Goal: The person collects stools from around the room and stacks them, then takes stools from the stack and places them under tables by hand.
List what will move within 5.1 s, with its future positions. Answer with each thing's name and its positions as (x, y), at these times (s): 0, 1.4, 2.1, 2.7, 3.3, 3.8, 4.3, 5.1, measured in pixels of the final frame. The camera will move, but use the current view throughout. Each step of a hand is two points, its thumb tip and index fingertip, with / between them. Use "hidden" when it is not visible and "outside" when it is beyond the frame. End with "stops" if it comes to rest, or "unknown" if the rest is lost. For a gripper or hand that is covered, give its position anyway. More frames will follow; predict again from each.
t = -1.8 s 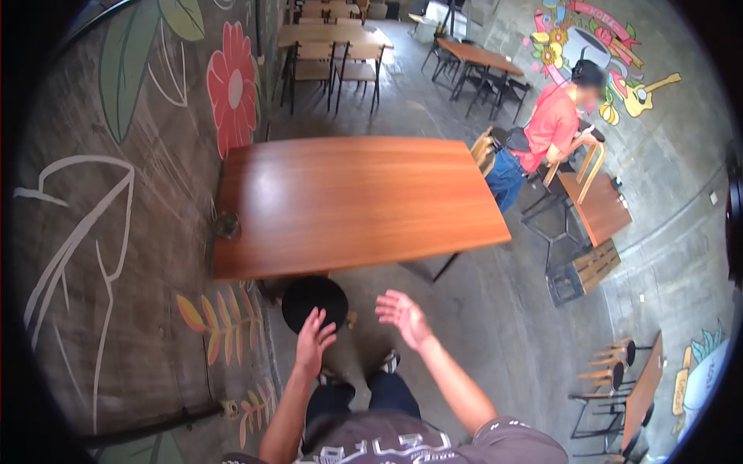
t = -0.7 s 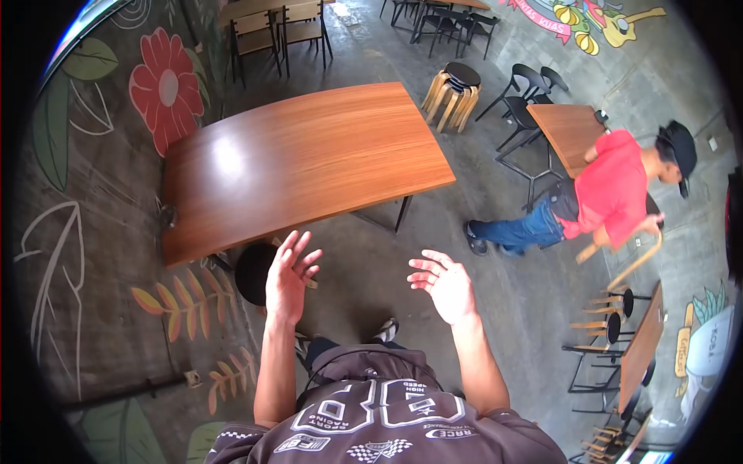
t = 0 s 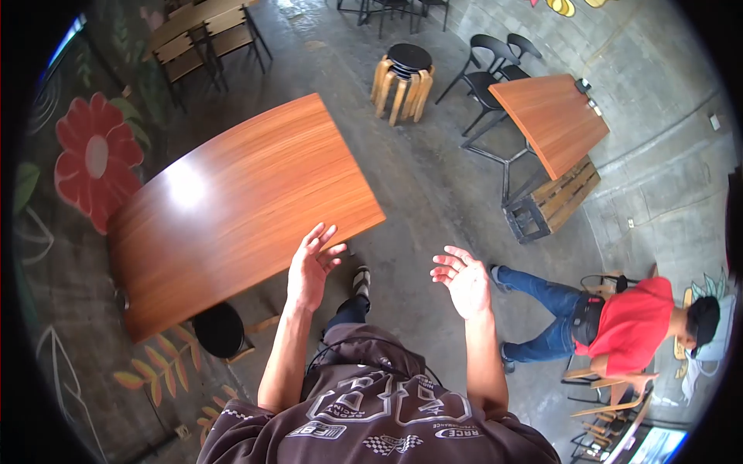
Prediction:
round black stool with wooden legs: (409, 58) (409, 58) (409, 58) (409, 58) (409, 58) (408, 59) (408, 58) (414, 34)
left hand: (313, 242)/(323, 225) (434, 42)/(430, 45) (412, 15)/(408, 17) (422, 1)/(417, 4) (402, 43)/(401, 45) (396, 55)/(387, 57) (398, 50)/(388, 55) (401, 28)/(392, 31)
right hand: (472, 259)/(448, 249) (499, 55)/(490, 57) (475, 23)/(468, 25) (452, 10)/(448, 13) (430, 42)/(429, 44) (422, 52)/(424, 48) (419, 50)/(423, 52) (420, 19)/(421, 25)

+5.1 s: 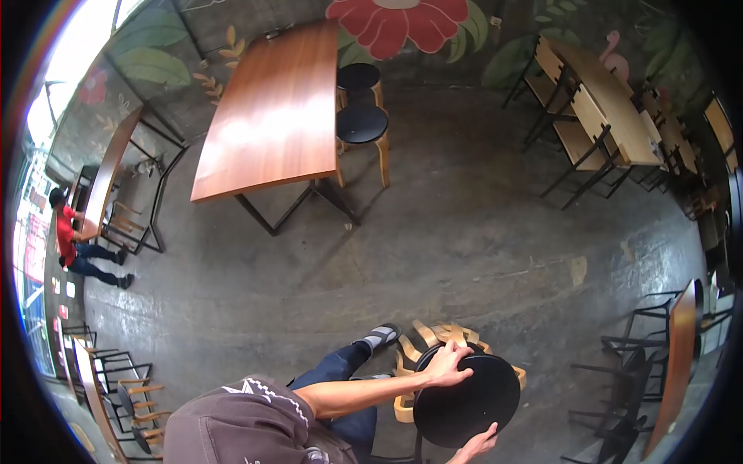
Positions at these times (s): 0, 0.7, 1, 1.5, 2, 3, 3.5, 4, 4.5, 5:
round black stool with wooden legs: (467, 400) (486, 414) (439, 403) (271, 352) (179, 294) (112, 229) (109, 190) (122, 147) (129, 125) (133, 120)
left hand: (470, 372)/(471, 350) outside/(301, 459) unknown
right hand: (500, 423)/(494, 423) (540, 444)/(525, 440) (507, 430)/(498, 424) (304, 351)/(325, 377) unknown

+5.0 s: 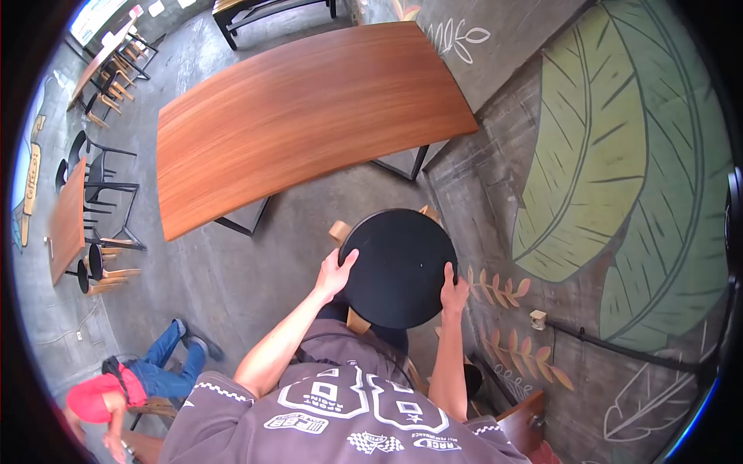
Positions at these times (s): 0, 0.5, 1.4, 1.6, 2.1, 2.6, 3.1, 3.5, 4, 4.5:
round black stool with wooden legs: (397, 268) (401, 218) (396, 212) (397, 216) (391, 189) (392, 193) (389, 199) (394, 200) stops
left hand: (354, 251)/(349, 254) (370, 214)/(364, 227) (347, 202)/(347, 202) (346, 201)/(349, 198) (352, 203)/(354, 205) (361, 182)/(356, 177) (367, 206)/(355, 206) (379, 214)/(370, 218) (384, 222)/(374, 225) (380, 227)/(371, 228)
right hand: (448, 264)/(448, 280) (434, 203)/(444, 216) (429, 175)/(422, 175) (434, 181)/(426, 179) (420, 179)/(424, 176) (410, 184)/(415, 189) (408, 181)/(415, 180) (406, 172)/(406, 168) (409, 179)/(412, 174) (412, 186)/(416, 175)

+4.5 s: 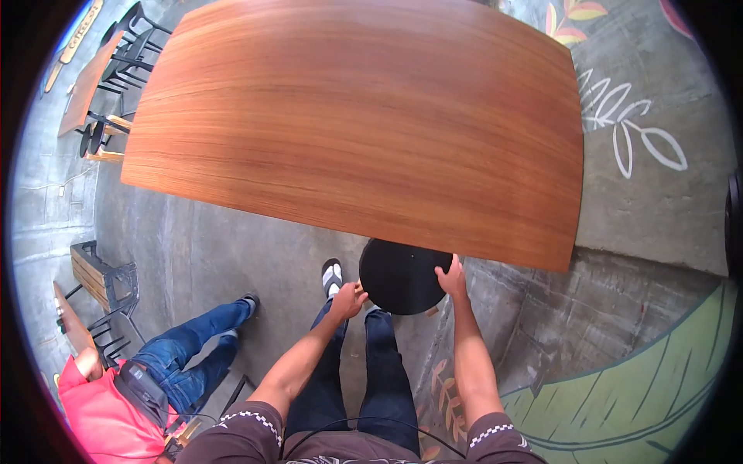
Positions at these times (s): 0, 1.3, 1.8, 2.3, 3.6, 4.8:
left hand: (367, 294)/(357, 285) (34, 262)/(37, 252) unknown

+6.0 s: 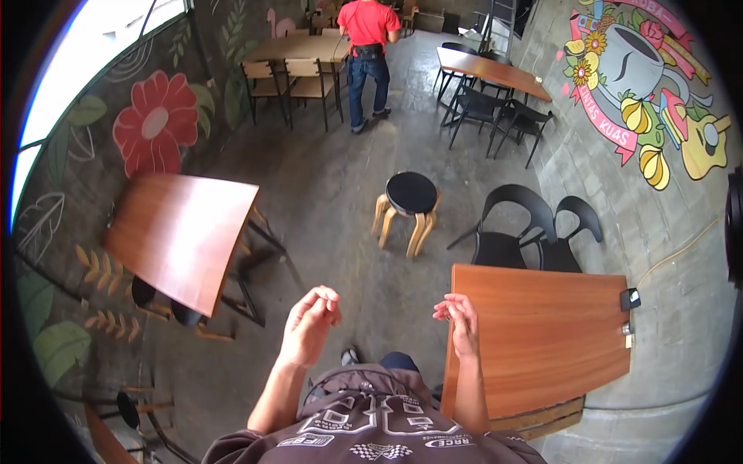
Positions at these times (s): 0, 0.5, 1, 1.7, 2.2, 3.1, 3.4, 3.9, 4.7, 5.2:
round black stool with wooden legs: (411, 193) (411, 193) (411, 193) (411, 193) (411, 192) (413, 188) (416, 176) (422, 146) (388, 142) (365, 200)
left hand: (321, 302)/(336, 300) (364, 155)/(369, 155) (382, 107)/(385, 109) (396, 162)/(397, 163) (397, 174)/(391, 176) (396, 171)/(389, 175) (397, 157)/(390, 163) (399, 127)/(393, 133) (361, 112)/(358, 116) (350, 151)/(350, 156)
right hand: (454, 305)/(448, 298) (449, 191)/(443, 190) (449, 133)/(445, 133) (430, 176)/(429, 178) (432, 193)/(437, 194) (434, 182)/(438, 190) (438, 169)/(443, 179) (448, 137)/(455, 151) (421, 138)/(425, 152) (391, 214)/(391, 235)

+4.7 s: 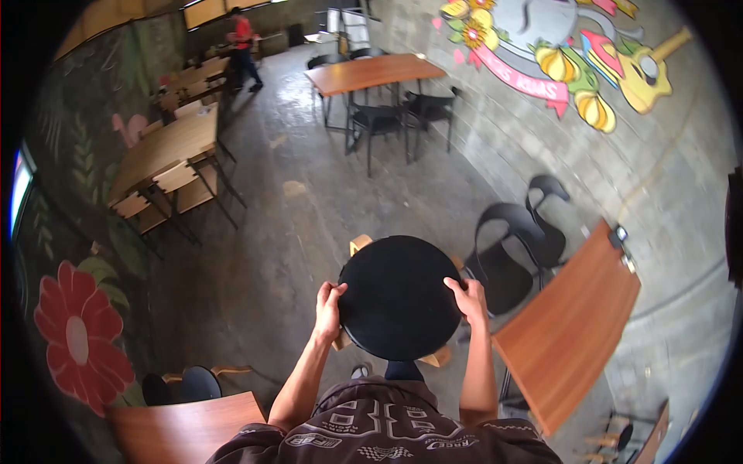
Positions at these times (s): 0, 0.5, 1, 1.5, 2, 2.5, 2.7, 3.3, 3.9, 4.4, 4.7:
round black stool with wooden legs: (399, 298) (428, 384) outside outside hidden hidden hidden hidden hidden hidden hidden
left hand: (344, 286)/(340, 292) (384, 360)/(381, 358) outside/(462, 461) outside unknown
right hand: (448, 280)/(456, 291) (477, 389)/(481, 399) outside outside unknown

